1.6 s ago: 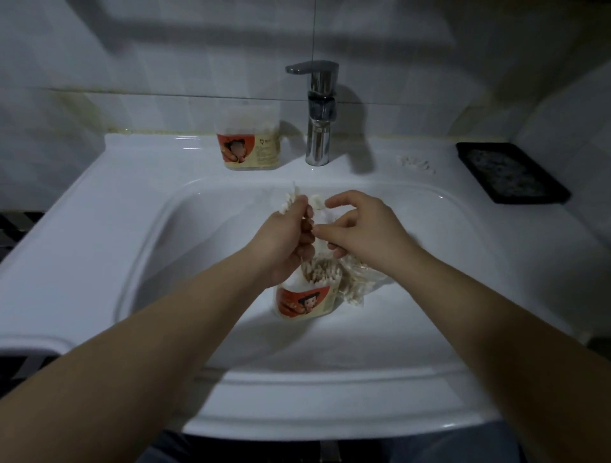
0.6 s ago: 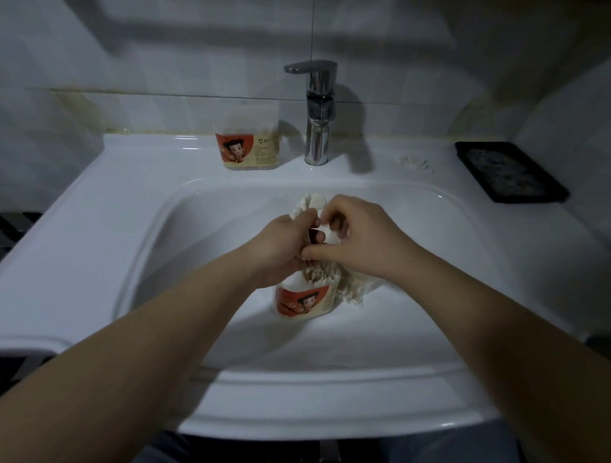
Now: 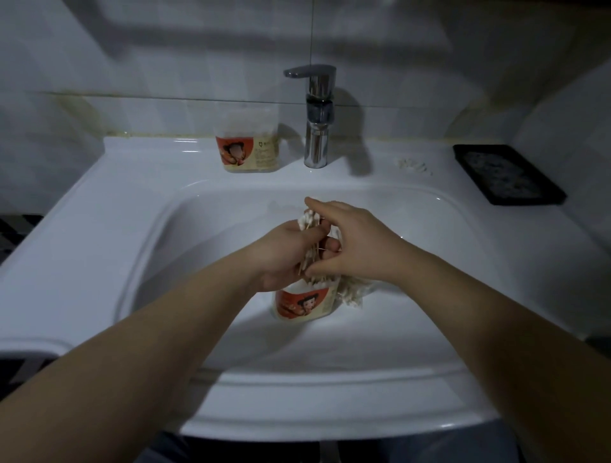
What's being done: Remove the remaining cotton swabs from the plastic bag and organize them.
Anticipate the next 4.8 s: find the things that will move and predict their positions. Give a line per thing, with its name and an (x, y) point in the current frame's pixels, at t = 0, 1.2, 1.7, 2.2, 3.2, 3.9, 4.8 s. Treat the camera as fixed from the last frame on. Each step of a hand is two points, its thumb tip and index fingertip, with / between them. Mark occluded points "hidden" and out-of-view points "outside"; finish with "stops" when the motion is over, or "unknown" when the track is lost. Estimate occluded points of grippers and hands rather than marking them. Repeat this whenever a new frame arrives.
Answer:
bundle of cotton swabs: (311, 237) (315, 246) (299, 242) (298, 243) (312, 232) (297, 230) (311, 234)
clear plastic bag: (354, 290) (354, 290) (358, 274) (363, 287) (356, 265) (365, 262) (365, 262)
small bunch of cotton swabs: hidden hidden hidden hidden (362, 232) (356, 214) (352, 213)
left hand: (328, 224)/(338, 238) (325, 228)/(337, 240) (310, 205)/(307, 227) (313, 209)/(313, 230) (333, 216)/(348, 230) (311, 202)/(320, 218) (336, 233)/(329, 247)
right hand: (307, 271)/(306, 192) (304, 270)/(295, 209) (357, 254)/(347, 261) (359, 268)/(362, 275) (354, 237)/(353, 247) (362, 201)/(357, 202) (353, 216)/(349, 207)

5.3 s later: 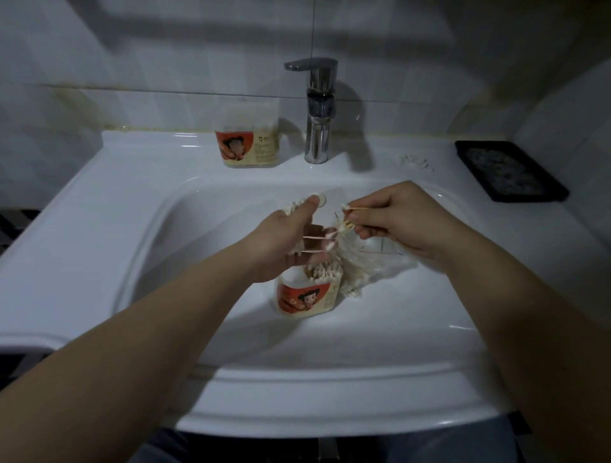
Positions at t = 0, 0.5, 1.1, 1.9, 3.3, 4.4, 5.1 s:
bundle of cotton swabs: (297, 229) (300, 220) (305, 233) (288, 248) (304, 233) (304, 215) (296, 210)
small bunch of cotton swabs: (347, 221) (341, 224) (358, 208) (341, 220) (337, 217) (340, 216) (366, 194)
left hand: (321, 198)/(328, 217) (331, 232)/(305, 220) (319, 245)/(312, 231) (298, 169)/(300, 216) (311, 207)/(320, 223) (329, 228)/(328, 229) (318, 211)/(310, 223)
right hand: (352, 219)/(346, 208) (348, 219)/(342, 208) (363, 202)/(360, 190) (342, 222)/(336, 210) (341, 217)/(333, 204) (341, 212)/(336, 199) (346, 207)/(341, 198)

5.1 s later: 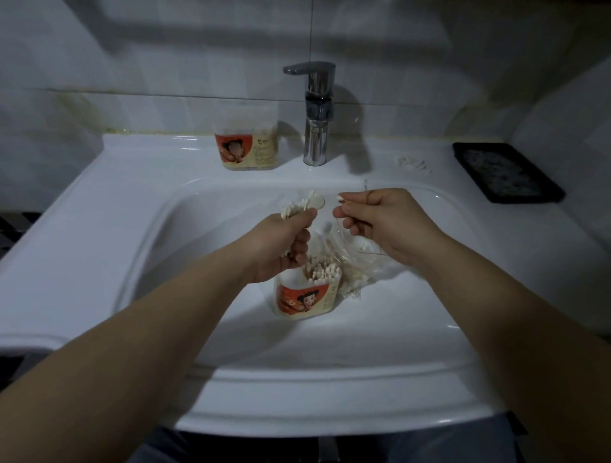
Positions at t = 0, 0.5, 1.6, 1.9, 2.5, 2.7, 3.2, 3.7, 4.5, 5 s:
bundle of cotton swabs: (295, 212) (306, 215) (309, 238) (309, 236) (298, 220) (268, 213) (279, 221) (284, 227) (301, 228) (309, 228)
clear plastic bag: (363, 261) (363, 261) (363, 261) (363, 261) (363, 261) (363, 261) (364, 270) (363, 284) (368, 260) (365, 260)
left hand: (317, 212)/(309, 225) (329, 213)/(320, 232) (325, 221)/(339, 229) (326, 222)/(333, 232) (320, 213)/(320, 223) (288, 190)/(294, 199) (294, 198)/(298, 210) (302, 204)/(306, 215) (319, 206)/(331, 216) (330, 228)/(335, 236)
right hand: (344, 209)/(339, 199) (329, 227)/(317, 225) (302, 276)/(303, 192) (309, 277)/(302, 194) (304, 243)/(307, 197) (356, 218)/(356, 230) (354, 263)/(363, 268) (356, 274)/(357, 275) (373, 233)/(376, 249) (365, 225)/(359, 227)

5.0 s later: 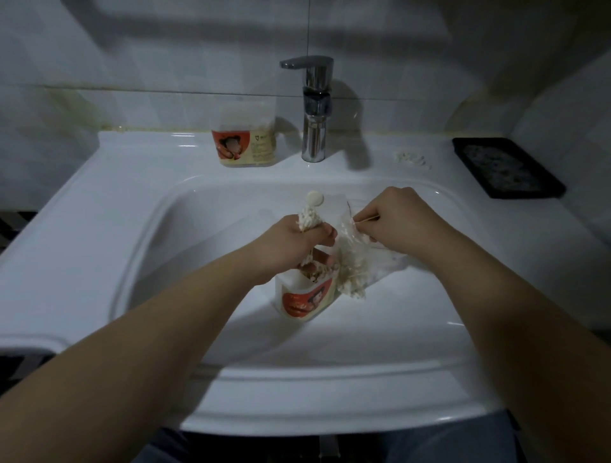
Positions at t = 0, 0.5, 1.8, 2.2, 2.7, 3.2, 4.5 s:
bundle of cotton swabs: (308, 225) (318, 230) (298, 210) (292, 215) (291, 212) (290, 213) (287, 204)
small bunch of cotton swabs: (368, 220) (361, 224) (371, 178) (345, 199) (344, 209) (351, 209) (360, 198)
left hand: (329, 225)/(334, 233) (332, 232)/(342, 242) (317, 202)/(326, 205) (313, 194)/(328, 203) (326, 203)/(333, 214) (326, 229)/(312, 226) (297, 224)/(295, 217)
right hand: (365, 221)/(358, 224) (359, 224)/(354, 218) (373, 170)/(373, 160) (342, 195)/(339, 181) (339, 208)/(335, 197) (348, 202)/(345, 193) (358, 196)/(353, 183)

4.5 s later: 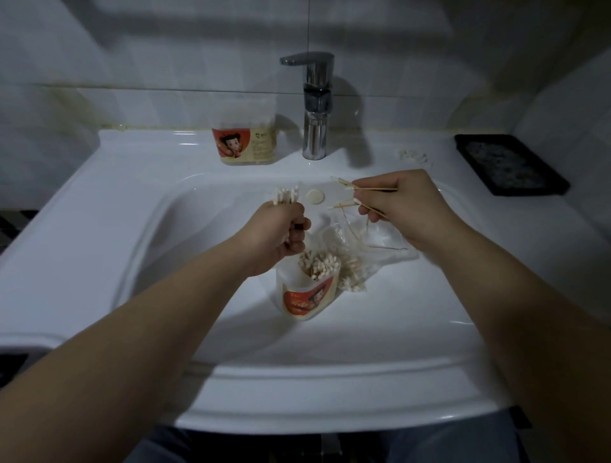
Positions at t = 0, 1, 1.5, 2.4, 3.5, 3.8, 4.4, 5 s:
bundle of cotton swabs: (287, 202) (294, 208) (271, 193) (275, 204) (276, 205) (289, 208) (290, 222) (299, 214)
small bunch of cotton swabs: (361, 196) (349, 209) (355, 200) (316, 204) (323, 223) (326, 217) (346, 210) (331, 206)
left hand: (298, 222)/(295, 215) (315, 227)/(302, 217) (293, 174)/(306, 205) (296, 185)/(308, 194) (290, 186)/(301, 191) (320, 197)/(323, 214) (326, 222)/(303, 212) (320, 224)/(318, 218)
right hand: (359, 194)/(354, 181) (343, 208)/(338, 197) (354, 199)/(349, 188) (319, 209)/(314, 196) (306, 231)/(312, 227) (326, 212)/(323, 205) (330, 220)/(324, 205) (334, 212)/(331, 205)

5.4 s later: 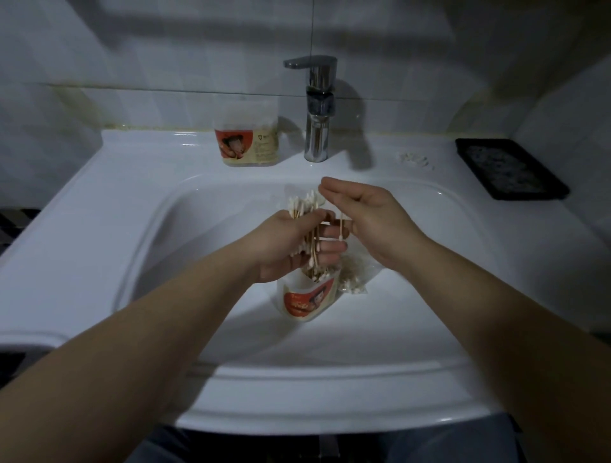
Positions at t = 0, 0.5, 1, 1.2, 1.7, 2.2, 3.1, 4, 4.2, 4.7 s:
bundle of cotton swabs: (306, 229) (307, 230) (307, 231) (308, 231) (281, 216) (290, 224) (309, 217) (309, 222) (305, 225) (282, 195)
clear plastic bag: (358, 268) (358, 268) (358, 268) (358, 268) (358, 268) (362, 278) (365, 264) (356, 254) (357, 249) (366, 247)
small bunch of cotton swabs: hidden hidden hidden hidden hidden hidden hidden (366, 212) (369, 204) (359, 182)
left hand: (326, 211)/(338, 223) (329, 218)/(335, 223) (327, 222)/(335, 226) (327, 225)/(336, 226) (300, 197)/(296, 206) (310, 208)/(310, 217) (340, 221)/(333, 224) (321, 239)/(313, 235) (315, 239)/(305, 235) (301, 208)/(309, 204)
right hand: (330, 194)/(321, 182) (321, 234)/(311, 185) (304, 271)/(303, 184) (302, 255)/(300, 187) (369, 226)/(352, 225) (353, 263)/(353, 269) (371, 234)/(361, 249) (356, 214)/(348, 217) (372, 198)/(362, 201) (372, 180)/(366, 179)

